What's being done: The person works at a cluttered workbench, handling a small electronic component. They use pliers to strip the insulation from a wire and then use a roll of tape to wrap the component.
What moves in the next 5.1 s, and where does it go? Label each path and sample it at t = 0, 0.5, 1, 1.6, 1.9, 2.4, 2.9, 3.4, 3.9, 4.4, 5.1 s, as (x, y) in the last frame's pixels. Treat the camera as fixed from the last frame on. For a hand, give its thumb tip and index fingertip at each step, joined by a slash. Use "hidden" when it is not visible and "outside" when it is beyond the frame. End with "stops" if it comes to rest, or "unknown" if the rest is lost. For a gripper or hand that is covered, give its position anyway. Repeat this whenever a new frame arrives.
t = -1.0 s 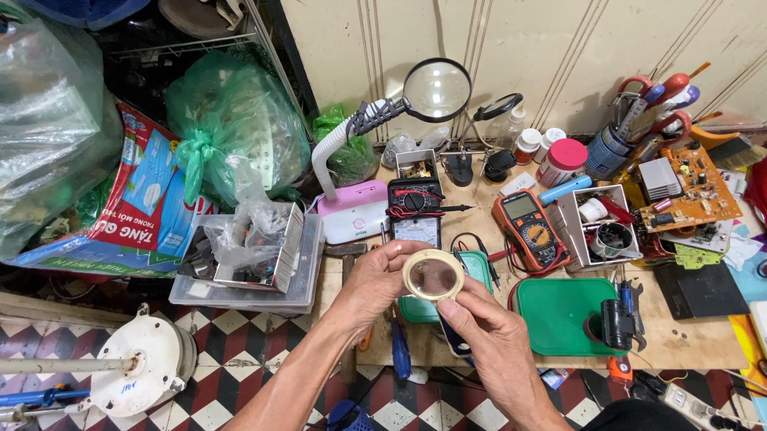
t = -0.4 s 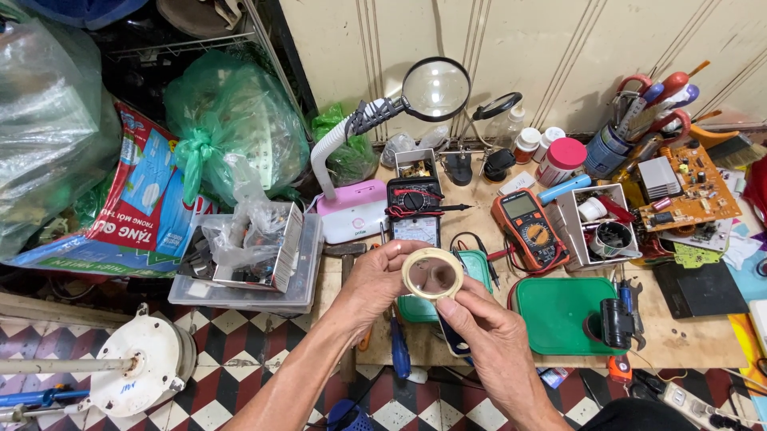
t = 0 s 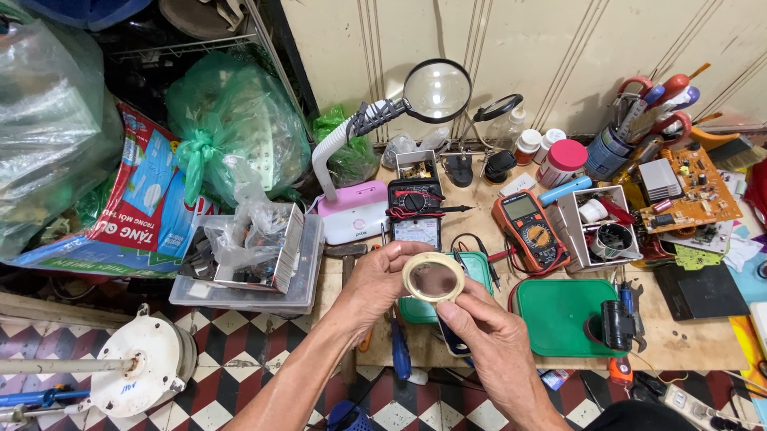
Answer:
handheld magnifying glass with cream rim and dark handle: (437, 299) (437, 300) (437, 299) (457, 285) (527, 283) (547, 298) (552, 305) stops
small black electronic component: hidden hidden hidden (425, 247) (420, 247) (422, 250) (451, 269) (453, 271) (457, 275) (459, 276) (458, 283)
left hand: (430, 277)/(435, 255) (429, 276)/(434, 254) (432, 277)/(435, 253) (421, 248)/(423, 245) (412, 244)/(421, 240) (413, 249)/(423, 243) (439, 256)/(446, 252) (446, 262)/(454, 259) (448, 271)/(451, 271) (449, 284)/(456, 270) (458, 295)/(458, 284)
right hand: (440, 308)/(429, 286) (438, 309)/(425, 289) (440, 309)/(427, 291) (458, 289)/(450, 297) (533, 285)/(515, 294) (545, 317)/(574, 307) (465, 290)/(460, 275) (460, 288)/(460, 278) (465, 287)/(464, 282) (467, 289)/(462, 292) (466, 290)/(458, 294)

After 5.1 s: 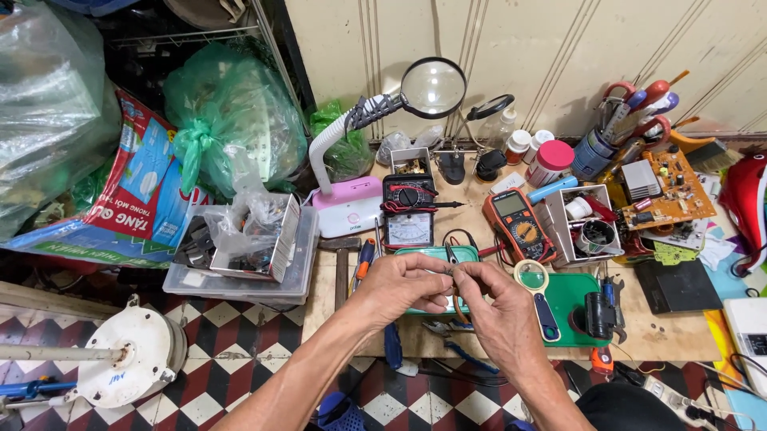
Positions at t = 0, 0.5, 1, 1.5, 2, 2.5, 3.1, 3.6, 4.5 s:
small black electronic component: (452, 271) (450, 270) (450, 264) (461, 270) (466, 270) (464, 268) (463, 269) (467, 265) (448, 269)
left hand: (451, 282)/(452, 272) (450, 285)/(445, 274) (445, 274)/(445, 263) (462, 278)/(461, 268) (472, 282)/(467, 264) (468, 281)/(465, 265) (468, 280)/(468, 262) (457, 270)/(460, 262) (442, 256)/(446, 267)
right hand: (459, 277)/(452, 281) (459, 276)/(453, 277) (462, 272)/(455, 273) (469, 272)/(465, 273) (480, 270)/(473, 271) (477, 271)/(471, 269) (479, 270)/(472, 270) (480, 266)/(469, 270) (465, 270)/(455, 274)

